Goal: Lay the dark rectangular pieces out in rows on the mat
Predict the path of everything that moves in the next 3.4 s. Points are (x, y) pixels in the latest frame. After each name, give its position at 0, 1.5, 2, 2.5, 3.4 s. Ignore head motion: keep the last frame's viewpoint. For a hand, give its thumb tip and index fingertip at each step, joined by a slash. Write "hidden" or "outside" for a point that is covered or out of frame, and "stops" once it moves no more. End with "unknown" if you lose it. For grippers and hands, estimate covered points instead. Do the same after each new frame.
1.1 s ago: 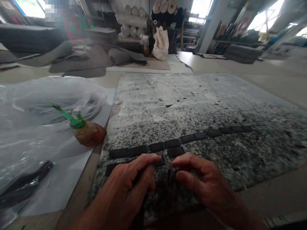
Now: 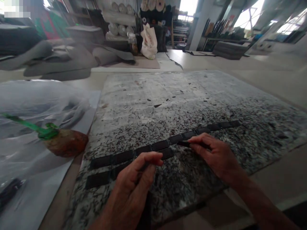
dark rectangular piece: hidden hidden hidden (190, 168) (200, 141)
stack of dark rectangular pieces: (145, 210) (149, 218) (174, 206) (187, 193) (181, 183)
left hand: (155, 164)/(161, 160) (159, 167)/(162, 164) (183, 176)/(181, 188) (197, 173)/(195, 170) (189, 164)/(189, 165)
right hand: (192, 145)/(188, 144) outside (178, 186)/(182, 198) (195, 172)/(193, 170) (207, 138)/(208, 139)

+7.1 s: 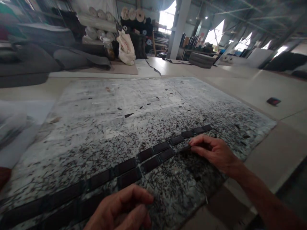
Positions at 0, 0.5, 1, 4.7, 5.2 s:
stack of dark rectangular pieces: hidden hidden outside hidden (179, 189)
right hand: (191, 148)/(191, 146) (190, 149)/(188, 150) (192, 152)/(188, 152) unknown

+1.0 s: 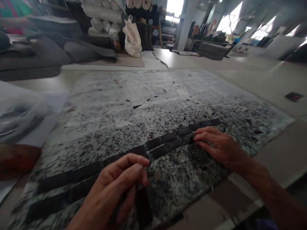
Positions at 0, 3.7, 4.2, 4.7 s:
dark rectangular piece: (188, 139) (194, 136) stops
stack of dark rectangular pieces: (142, 204) hidden (187, 174) (202, 182)

